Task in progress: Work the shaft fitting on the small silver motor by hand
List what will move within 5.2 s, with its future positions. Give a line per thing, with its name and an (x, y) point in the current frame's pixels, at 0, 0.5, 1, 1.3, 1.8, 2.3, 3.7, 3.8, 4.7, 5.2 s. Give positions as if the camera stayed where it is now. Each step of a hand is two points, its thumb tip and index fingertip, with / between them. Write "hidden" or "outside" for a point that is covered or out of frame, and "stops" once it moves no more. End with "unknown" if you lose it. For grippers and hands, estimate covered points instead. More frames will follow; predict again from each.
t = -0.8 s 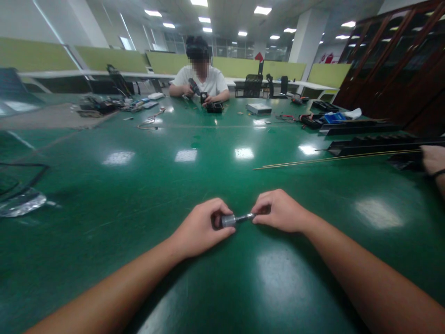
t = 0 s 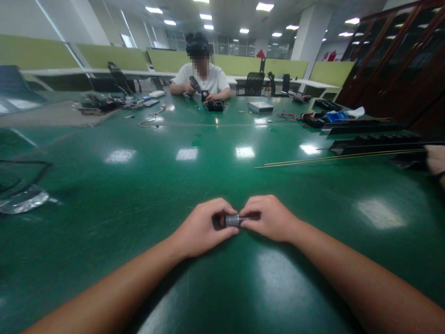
right hand: (242, 225)/(238, 221) (246, 222)/(243, 220) (246, 226)/(242, 222) (246, 226)/(242, 222) (249, 225)/(245, 221) (251, 225)/(247, 221) (266, 219)/(262, 217) (267, 218)/(263, 216) (244, 223)/(241, 221) (246, 225)/(242, 221)

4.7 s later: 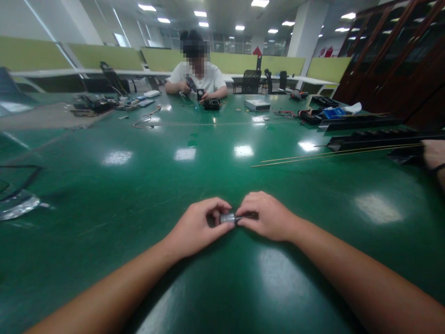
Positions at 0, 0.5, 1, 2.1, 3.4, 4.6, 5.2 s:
left hand: (232, 224)/(232, 214) (232, 229)/(230, 219) (232, 228)/(229, 220) stops
right hand: (239, 224)/(236, 221) (242, 226)/(238, 222) (245, 225)/(241, 221) (261, 220)/(258, 217) (240, 227)/(236, 224) (253, 224)/(248, 223) (261, 219)/(257, 217)

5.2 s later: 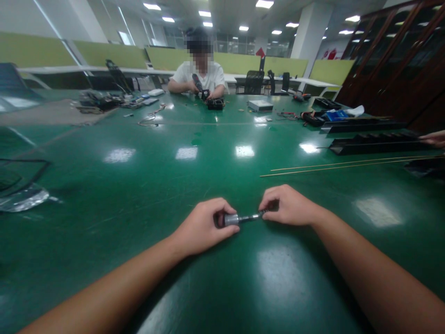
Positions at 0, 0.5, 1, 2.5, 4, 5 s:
right hand: (265, 217)/(261, 215) (260, 222)/(256, 219) (244, 223)/(240, 220) (256, 222)/(253, 220) (266, 220)/(264, 218) (245, 223)/(242, 221)

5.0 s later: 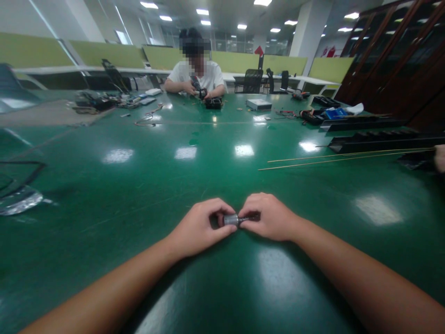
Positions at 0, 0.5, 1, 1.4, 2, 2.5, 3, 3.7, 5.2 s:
right hand: (242, 224)/(239, 222) (247, 224)/(244, 221) (254, 222)/(251, 220) (258, 222)/(256, 219) (264, 220)/(262, 216) (241, 225)/(240, 223) (241, 225)/(239, 223) (251, 225)/(249, 222) (241, 223)/(239, 221)

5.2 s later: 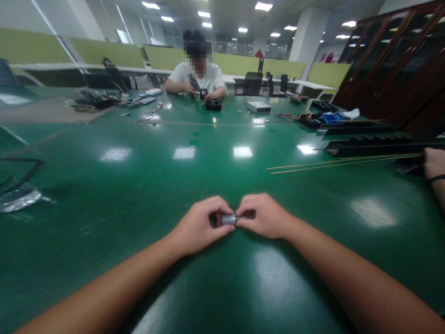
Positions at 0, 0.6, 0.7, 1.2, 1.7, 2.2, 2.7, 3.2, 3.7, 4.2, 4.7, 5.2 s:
right hand: (241, 223)/(239, 221) (242, 227)/(239, 224) (243, 226)/(239, 224) (248, 226)/(244, 223) (255, 224)/(253, 221) (262, 221)/(259, 217) (262, 223)/(259, 219) (244, 225)/(241, 223) (241, 226)/(240, 221) (249, 223)/(247, 220) (262, 218)/(260, 214) (257, 221)/(255, 218)

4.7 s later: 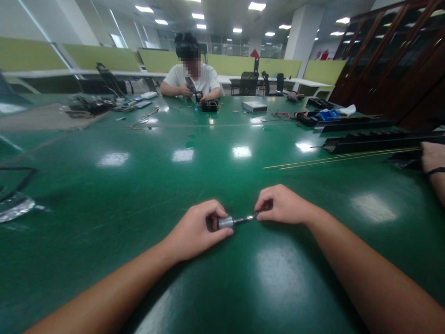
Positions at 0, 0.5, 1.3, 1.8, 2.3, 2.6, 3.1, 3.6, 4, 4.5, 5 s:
right hand: (257, 219)/(256, 215) (253, 223)/(251, 220) (235, 227)/(233, 224) (244, 225)/(240, 222) (252, 224)/(249, 221) (257, 221)/(255, 218) (257, 223)/(254, 219) (253, 222)/(251, 216) (255, 222)/(253, 214) (243, 226)/(243, 222) (234, 225)/(232, 224)

